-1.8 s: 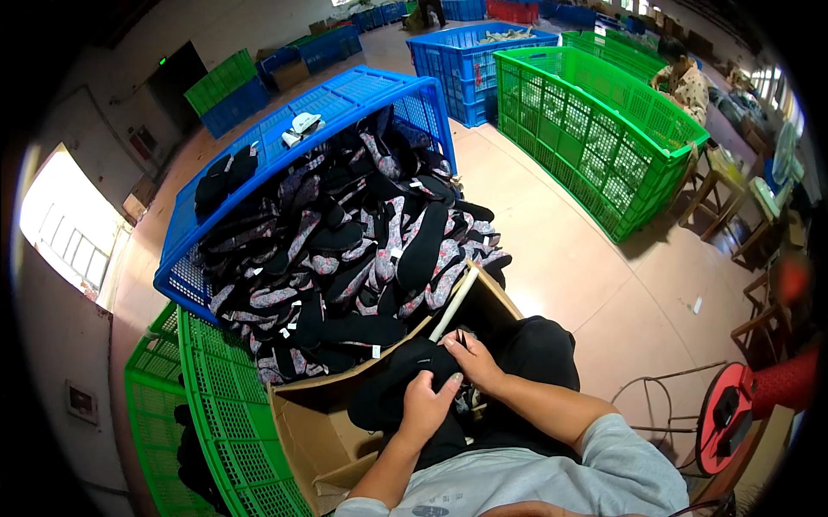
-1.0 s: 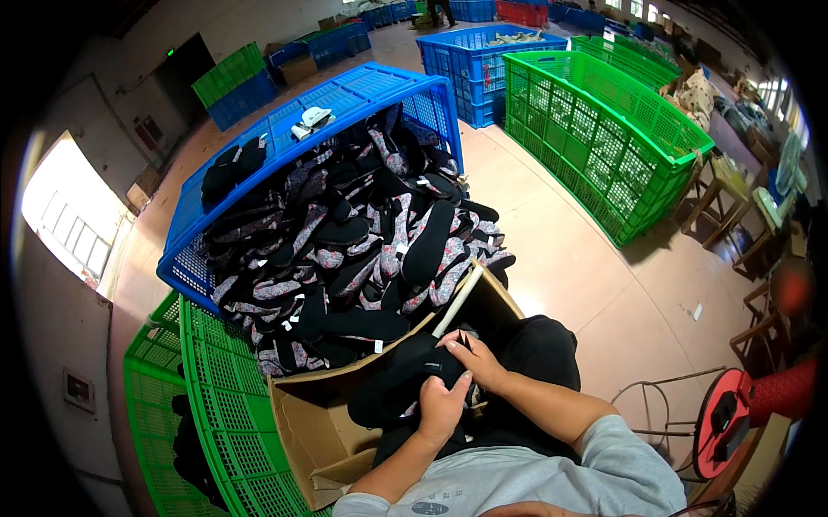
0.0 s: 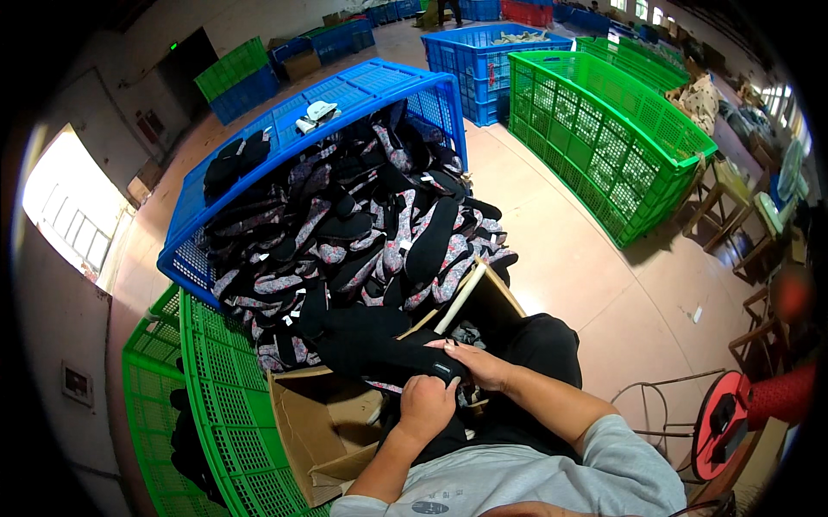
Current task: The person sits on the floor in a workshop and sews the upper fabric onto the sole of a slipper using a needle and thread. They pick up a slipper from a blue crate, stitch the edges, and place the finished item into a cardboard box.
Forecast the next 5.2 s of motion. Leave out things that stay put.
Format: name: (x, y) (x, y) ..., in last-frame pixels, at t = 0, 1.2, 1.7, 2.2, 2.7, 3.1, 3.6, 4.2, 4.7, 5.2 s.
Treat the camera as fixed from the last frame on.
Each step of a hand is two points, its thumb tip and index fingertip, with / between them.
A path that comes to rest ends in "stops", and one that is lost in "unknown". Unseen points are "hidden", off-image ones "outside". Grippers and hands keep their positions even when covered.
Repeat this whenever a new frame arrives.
black slipper with floral lining: (391, 359) (423, 324) (383, 340) (410, 388) (416, 394) (415, 396) (416, 400) (412, 390) (424, 376) (455, 383)
small thread snips: (452, 344) (463, 337) (450, 356) (471, 337) (465, 344) (466, 345) (463, 347) (476, 340) (482, 326) (500, 314)
left hand: (457, 383)/(443, 387) (449, 377)/(437, 357) (345, 361)/(361, 343) (434, 406)/(428, 398) (440, 390)/(448, 393) (441, 387)/(450, 378) (447, 377)/(449, 367) (451, 369)/(452, 361) (460, 376)/(467, 376) (443, 393)/(446, 379)
right hand: (444, 346)/(424, 349) (445, 348)/(439, 333) (440, 363)/(426, 342) (455, 342)/(439, 339) (449, 352)/(436, 353) (450, 353)/(434, 354) (447, 355)/(438, 359) (457, 342)/(448, 340) (469, 324)/(459, 331) (488, 308)/(476, 318)

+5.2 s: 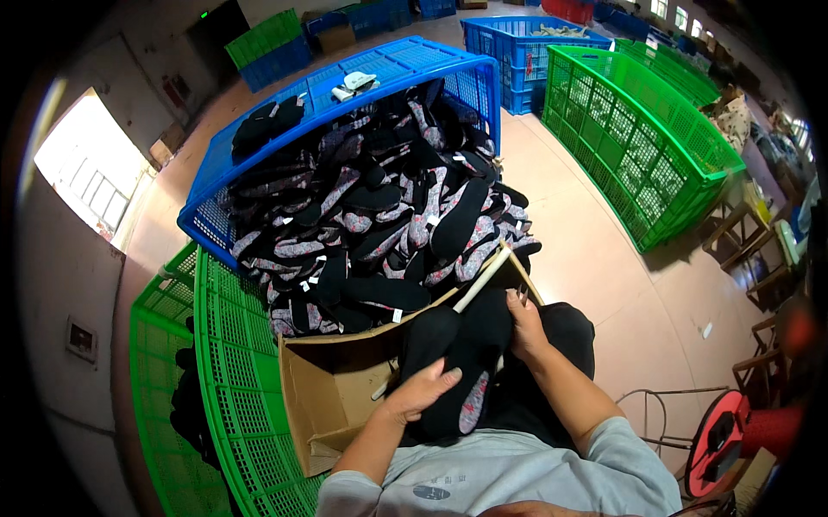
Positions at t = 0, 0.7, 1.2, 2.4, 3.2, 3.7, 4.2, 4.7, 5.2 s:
black slipper with floral lining: (471, 362) (430, 319) (449, 319) (443, 347) (437, 356) (433, 392) stops
small thread snips: (523, 297) (488, 321) (490, 311) hidden (464, 351) (473, 340) (480, 337) (496, 311) (485, 319)
left hand: (458, 370)/(461, 358) (405, 310)/(422, 304) (434, 313)/(454, 311) (424, 321)/(384, 285) (424, 329)/(383, 291) (459, 357)/(436, 317) (464, 366)/(444, 323) (451, 364)/(428, 324) (442, 358)/(417, 320)
right hand: (512, 290)/(499, 299) (477, 327)/(466, 308) (473, 310)/(471, 317) (456, 359)/(443, 340) (456, 367)/(449, 360) (464, 359)/(456, 338) (466, 345)/(466, 343) (477, 311)/(478, 320) (465, 327)/(461, 321)

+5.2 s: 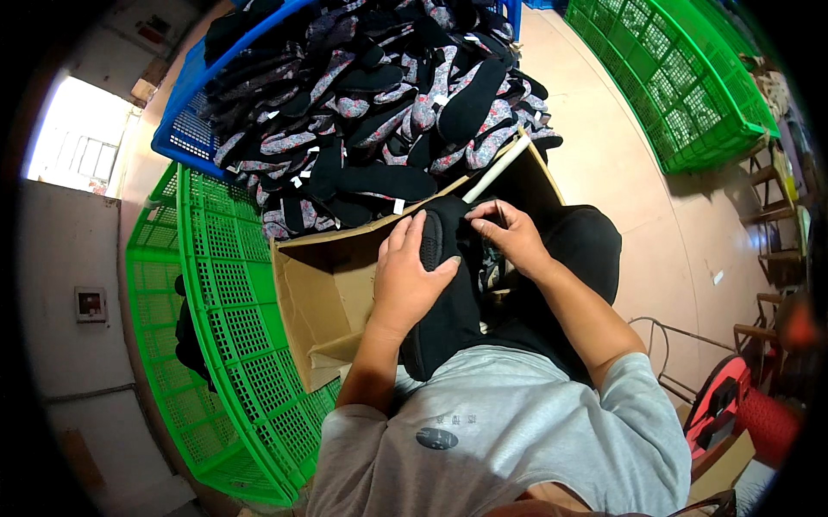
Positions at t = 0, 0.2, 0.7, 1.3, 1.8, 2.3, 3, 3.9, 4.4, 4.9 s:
small thread snips: (501, 215) (490, 232) (483, 243) (509, 211) (480, 237) (498, 216) (496, 224) (472, 239) stops
left hand: (449, 260)/(419, 213) (461, 265)/(432, 219) (461, 264)/(436, 219) unknown
right hand: (477, 223)/(472, 216) (471, 239)/(468, 235) (463, 251)/(464, 239) (487, 210)/(491, 217) (466, 242)/(469, 235) (476, 219)/(482, 225) (491, 229)/(489, 223) (480, 248)/(485, 233) stops

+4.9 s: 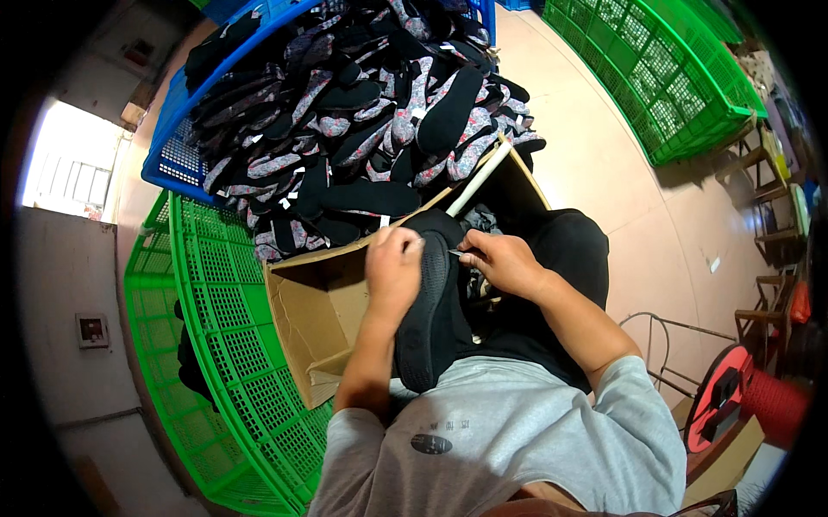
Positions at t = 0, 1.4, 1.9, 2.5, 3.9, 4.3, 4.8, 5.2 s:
black slipper with floral lining: (427, 314) (414, 277) (429, 266) (434, 265) (429, 275) (425, 276) (427, 270) (422, 274)
small thread snips: (459, 253) (479, 226) (470, 248) (472, 246) (503, 221) (509, 229) (507, 212) (508, 210)
left hand: (418, 243)/(413, 243) (398, 270)/(386, 224) (414, 264)/(398, 229) (396, 243)/(384, 243) (452, 281)/(447, 279) (479, 252)/(485, 244) (474, 244)/(484, 235) (449, 269)/(452, 254)
right hand: (464, 260)/(467, 248) (460, 234)/(452, 233) (462, 262)/(454, 235) (461, 262)/(456, 238) (492, 218)/(474, 211) (488, 232)/(476, 226) (483, 217)/(474, 211) (487, 213)/(486, 221)

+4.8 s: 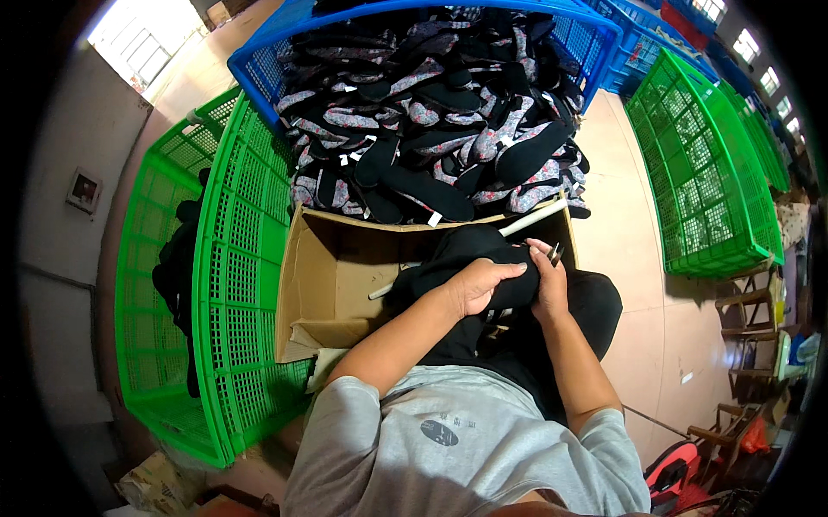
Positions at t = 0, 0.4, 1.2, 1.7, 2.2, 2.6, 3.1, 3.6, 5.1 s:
black slipper with floral lining: (468, 274) (464, 275) (479, 265) (480, 262) (482, 266) (483, 266) (479, 266) (477, 272) (457, 314)
small thread snips: (555, 253) (554, 253) (559, 255) (568, 256) (564, 257) (564, 256) (562, 257) (554, 259) (490, 293)
left hand: (521, 267)/(529, 264) (499, 278)/(505, 267) (412, 234)/(413, 237) (413, 230)/(412, 226) (444, 270)/(438, 255) (448, 267)/(444, 259) (430, 244)/(428, 245) (426, 256)/(419, 236) (454, 297)/(459, 290)
right hand: (535, 249)/(527, 242) (537, 247)/(532, 254) (544, 245)/(531, 250) (552, 245)/(545, 251) (547, 248)/(542, 253) (546, 247)/(541, 252) (545, 247)/(540, 253) (541, 257)/(540, 251) (470, 292)/(475, 292)

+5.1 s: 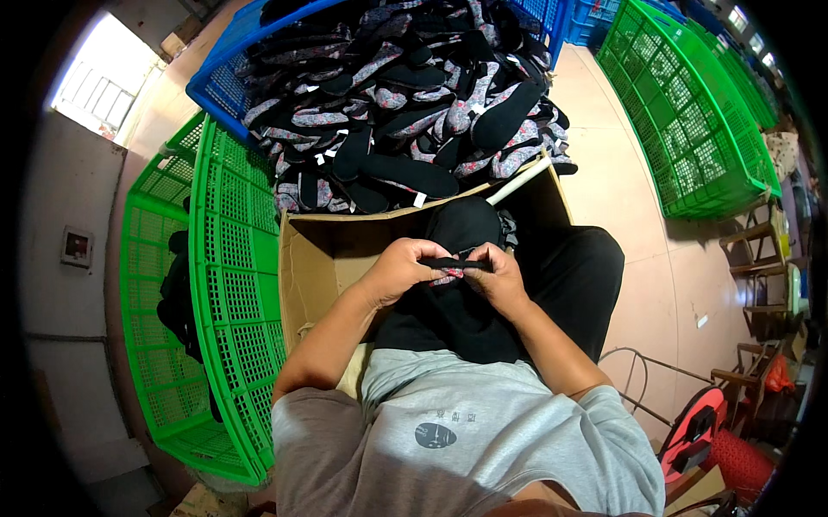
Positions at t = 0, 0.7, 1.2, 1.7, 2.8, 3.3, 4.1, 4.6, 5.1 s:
black slipper with floral lining: (455, 291) (460, 305) (471, 301) (471, 298) (466, 300) (467, 301) (468, 302) (460, 298) (469, 298)
small thread snips: (485, 264) (488, 250) (497, 250) (497, 253) (465, 264) (463, 263) (466, 262) (475, 262) (487, 259)
left hand: (449, 274)/(453, 266) (426, 247)/(433, 248) (460, 282)/(456, 266) (451, 260)/(447, 257) (445, 262)/(441, 262) (450, 260)/(445, 260) (452, 259)/(446, 259) (372, 263)/(377, 255) (452, 271)/(451, 258)
right hand: (465, 267)/(470, 265) (466, 259)/(466, 253) (476, 255)/(476, 249) (483, 257)/(485, 242) (467, 273)/(475, 261) (466, 271)/(473, 260) (469, 269)/(476, 260) (475, 271)/(475, 259) (487, 264)/(483, 250)

